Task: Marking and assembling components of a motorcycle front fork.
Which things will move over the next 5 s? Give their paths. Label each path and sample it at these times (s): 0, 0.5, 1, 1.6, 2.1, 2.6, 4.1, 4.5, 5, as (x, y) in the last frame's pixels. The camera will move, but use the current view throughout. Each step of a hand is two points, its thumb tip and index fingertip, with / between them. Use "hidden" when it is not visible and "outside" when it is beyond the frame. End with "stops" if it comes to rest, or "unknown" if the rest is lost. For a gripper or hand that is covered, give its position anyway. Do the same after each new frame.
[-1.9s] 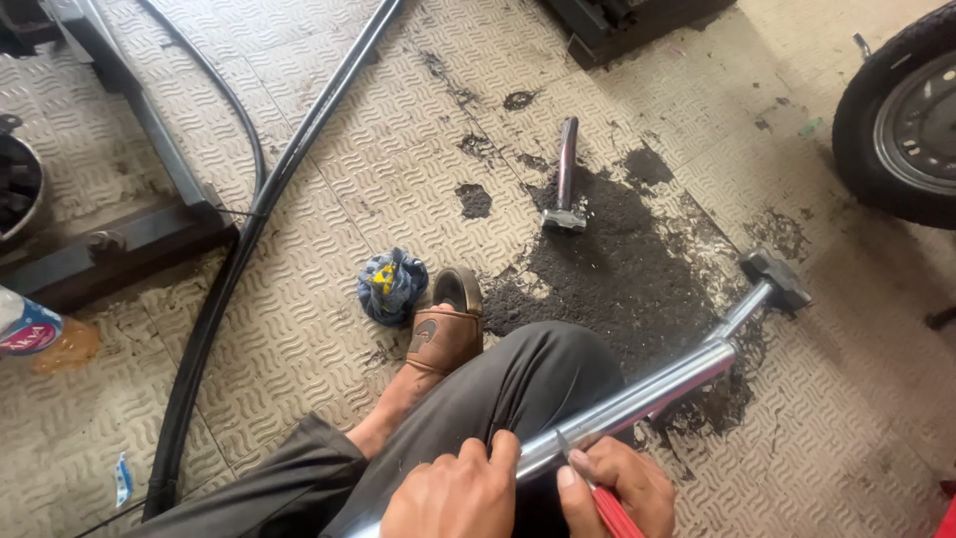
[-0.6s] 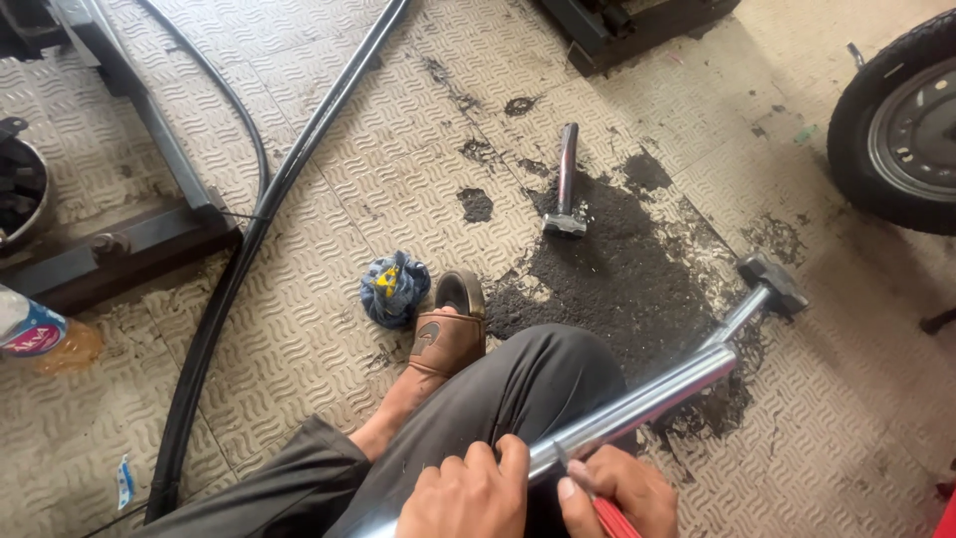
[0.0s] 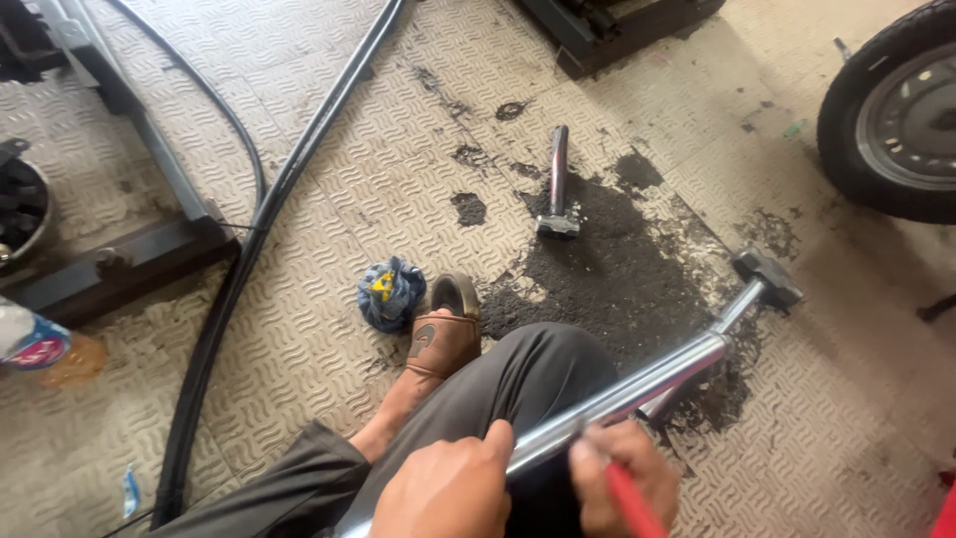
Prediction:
chrome fork tube with black lower leg: (541, 441) (539, 439) (478, 485) (365, 509) outside outside (485, 485) (482, 486) (477, 484)
red-handled blade tool: (624, 490) (625, 485) (683, 475) (728, 347) (594, 475) (609, 522) (578, 518) (578, 522) (581, 527)
left hand: (490, 487)/(487, 463) (511, 499)/(505, 426) outside/(221, 495) outside/(164, 518) outside outside (497, 530)/(513, 480) (494, 530)/(515, 479) (486, 530)/(514, 479)
right hand: (582, 450)/(591, 446) (579, 447)/(590, 436) (640, 419)/(644, 406) (696, 319)/(700, 327) (542, 476)/(536, 442) (554, 520)/(549, 474) (550, 494)/(563, 475) (551, 492)/(562, 473) (548, 506)/(561, 490)

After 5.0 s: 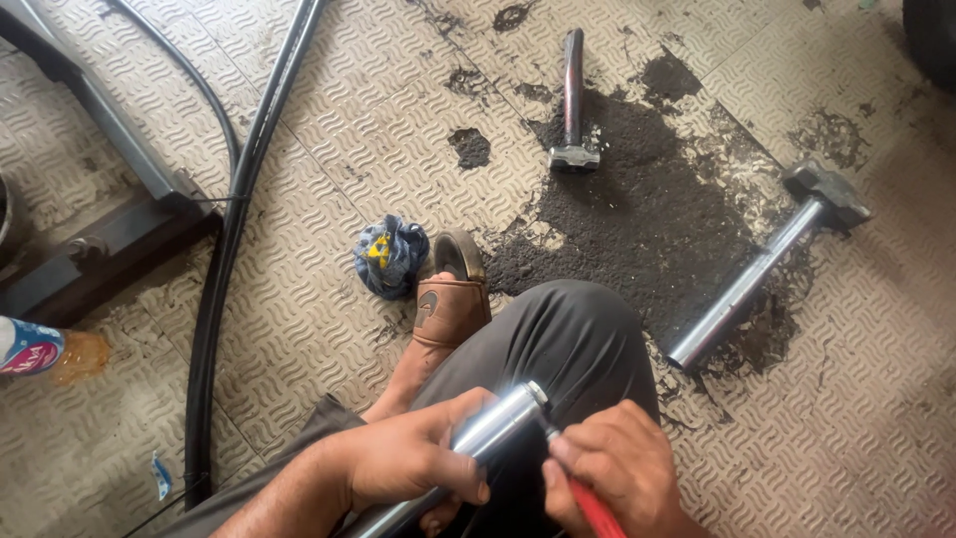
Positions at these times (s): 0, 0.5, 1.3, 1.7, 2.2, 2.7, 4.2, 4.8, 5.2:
red-handled blade tool: (581, 490) (580, 484) (605, 494) (606, 490) (601, 485) (611, 484) stops
right hand: (546, 466)/(558, 453) (550, 451)/(564, 439) (563, 463)/(575, 452) (561, 457)/(572, 444) (559, 449)/(571, 443) (570, 453)/(577, 443) (570, 447)/(572, 433) stops

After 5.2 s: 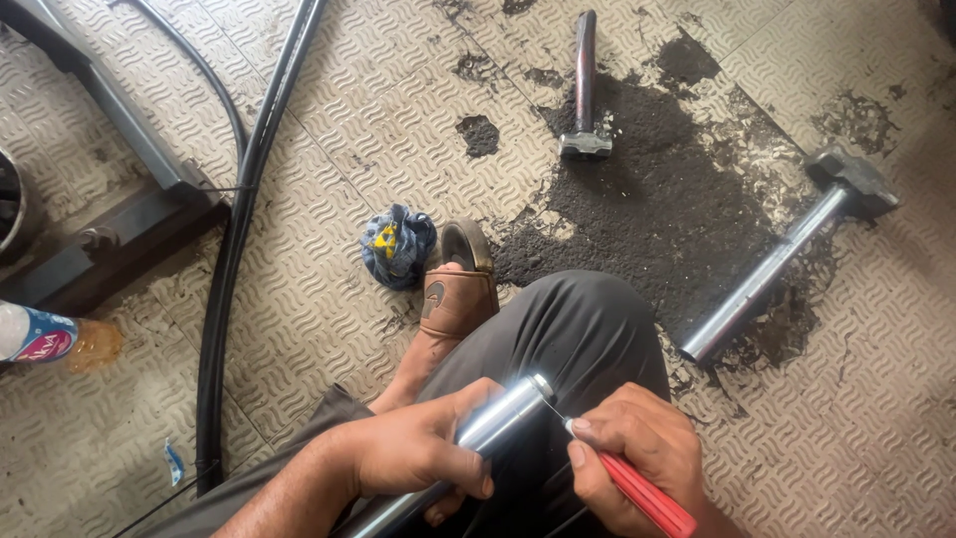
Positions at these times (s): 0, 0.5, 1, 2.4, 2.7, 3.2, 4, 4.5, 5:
red-handled blade tool: (623, 475) (606, 479) (605, 479) (611, 470) (614, 473) (615, 474) (607, 479) (600, 481) (585, 477)
left hand: (484, 486)/(517, 422) (490, 489)/(515, 424) (488, 488)/(514, 424) (484, 485)/(506, 418) (483, 486)/(502, 419) (487, 487)/(488, 422) (488, 488)/(495, 418) (483, 489)/(504, 423) (487, 490)/(505, 424)
right hand: (578, 442)/(580, 432) (554, 448)/(565, 438) (565, 440)/(576, 433) (571, 433)/(575, 422) (565, 445)/(568, 433) (573, 437)/(577, 425) (570, 442)/(578, 433) (555, 444)/(558, 429) (548, 438)/(561, 425)

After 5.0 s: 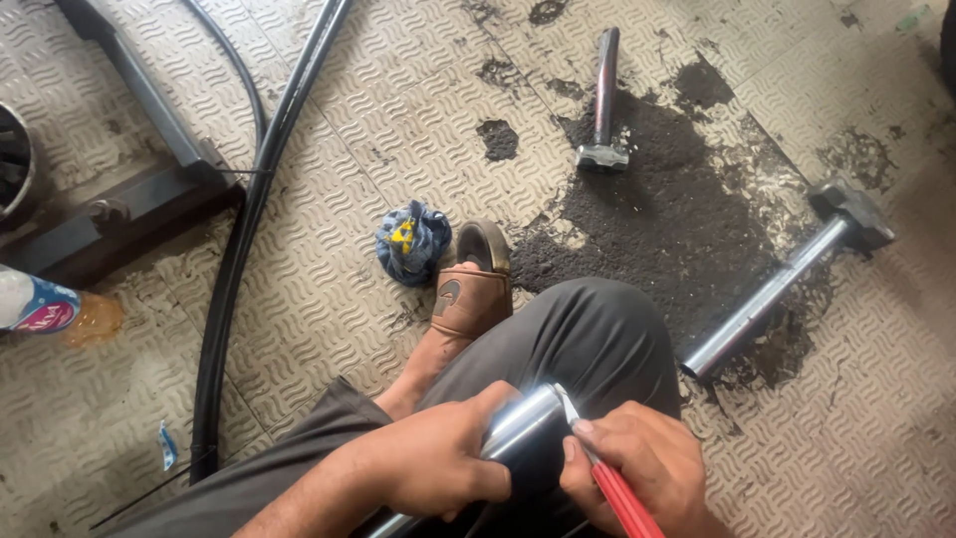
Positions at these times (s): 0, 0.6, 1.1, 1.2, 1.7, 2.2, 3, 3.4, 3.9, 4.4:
red-handled blade tool: (605, 475) (591, 476) (597, 484) (598, 483) (588, 490) (582, 483) (594, 485) (585, 480) (591, 483) (595, 488)
right hand: (566, 436)/(584, 423) (556, 439)/(570, 430) (565, 450)/(577, 443) (566, 448)/(578, 444) (557, 450)/(571, 441) (557, 443)/(569, 434) (559, 452)/(569, 445) stops

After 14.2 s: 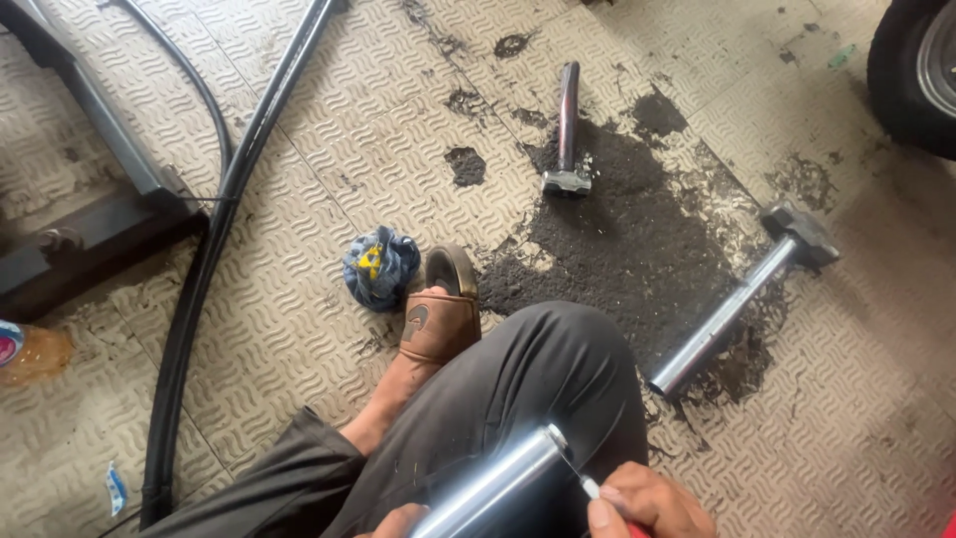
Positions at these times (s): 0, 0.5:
red-handled blade tool: (603, 502) (627, 507)

